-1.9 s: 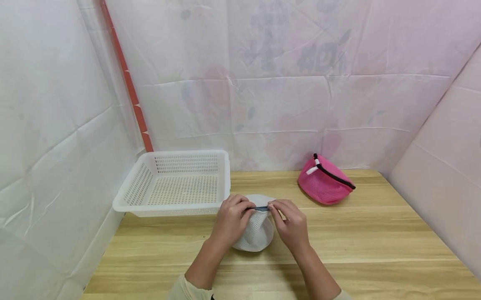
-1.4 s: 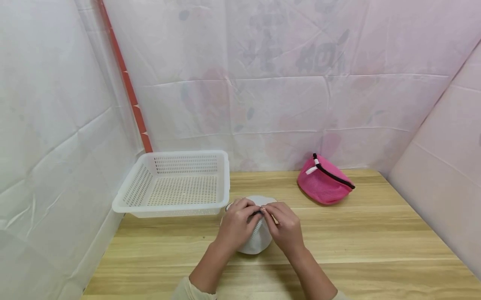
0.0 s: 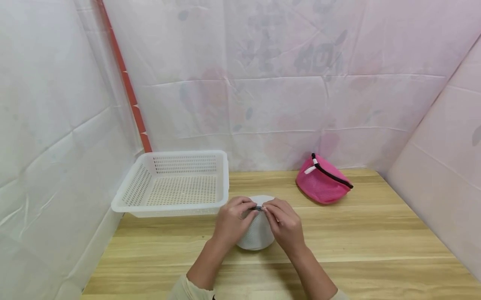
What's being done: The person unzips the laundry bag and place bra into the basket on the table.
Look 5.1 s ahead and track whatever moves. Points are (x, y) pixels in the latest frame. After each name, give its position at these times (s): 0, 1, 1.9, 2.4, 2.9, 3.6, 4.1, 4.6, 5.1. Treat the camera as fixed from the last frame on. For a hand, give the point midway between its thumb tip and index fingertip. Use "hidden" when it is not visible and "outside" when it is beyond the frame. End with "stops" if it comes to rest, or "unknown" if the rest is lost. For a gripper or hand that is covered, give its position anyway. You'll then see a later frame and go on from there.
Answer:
left hand: (265, 211) (266, 213) (269, 219) (265, 219) (264, 230) (257, 231) (260, 238) (255, 236) (255, 233)
right hand: (270, 210) (273, 209) (275, 212) (279, 217) (293, 210) (288, 216) (287, 217) (255, 207) (250, 211)

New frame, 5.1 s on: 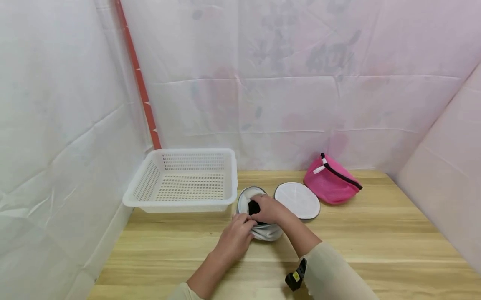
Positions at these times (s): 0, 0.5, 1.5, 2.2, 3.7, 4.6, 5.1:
white round mesh laundry bag: (260, 217) (261, 216) (262, 217) (265, 215) (262, 207) (265, 212) (265, 212)
black folded bra: (256, 209) (258, 208) (262, 198) (263, 187) (212, 186) (246, 176) (231, 175)
left hand: (262, 232) (263, 232) (266, 226) (268, 224) (262, 227) (245, 180) (235, 167)
right hand: (257, 210) (258, 205) (264, 191) (265, 178) (216, 187) (256, 176) (257, 187)

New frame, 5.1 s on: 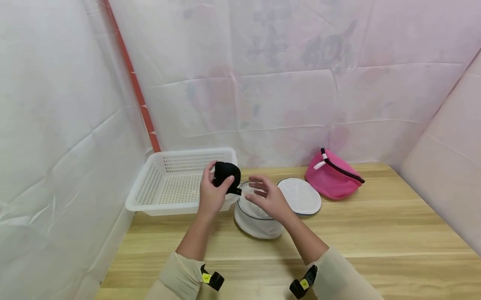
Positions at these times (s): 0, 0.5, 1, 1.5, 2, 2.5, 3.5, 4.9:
white round mesh laundry bag: (262, 212) (260, 210) (260, 209) (261, 210) (264, 211) (264, 205) (262, 180) (258, 174)
black folded bra: (227, 178) (221, 182) (220, 191) (212, 191) stops
pink mesh laundry bag: (333, 177) (333, 177) (333, 177) (333, 177) (333, 177) (331, 176) (321, 212) (277, 210)
left hand: (231, 169) (228, 180) (227, 185) (220, 185) (261, 197) (270, 229) (265, 198) (273, 214)
right hand: (254, 188) (260, 213) (262, 216) (277, 212) (322, 188) (353, 173) (346, 217) (273, 214)

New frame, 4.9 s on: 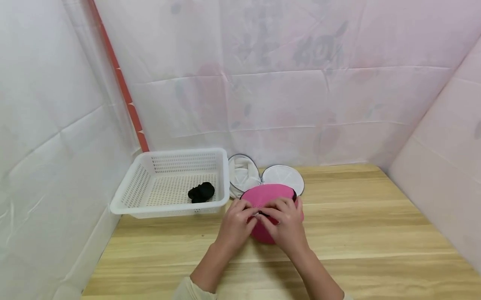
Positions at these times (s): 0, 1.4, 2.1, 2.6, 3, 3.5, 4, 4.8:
right hand: (265, 216) (273, 213) (277, 209) (269, 215) (273, 213) (283, 208) (275, 212) (276, 213)

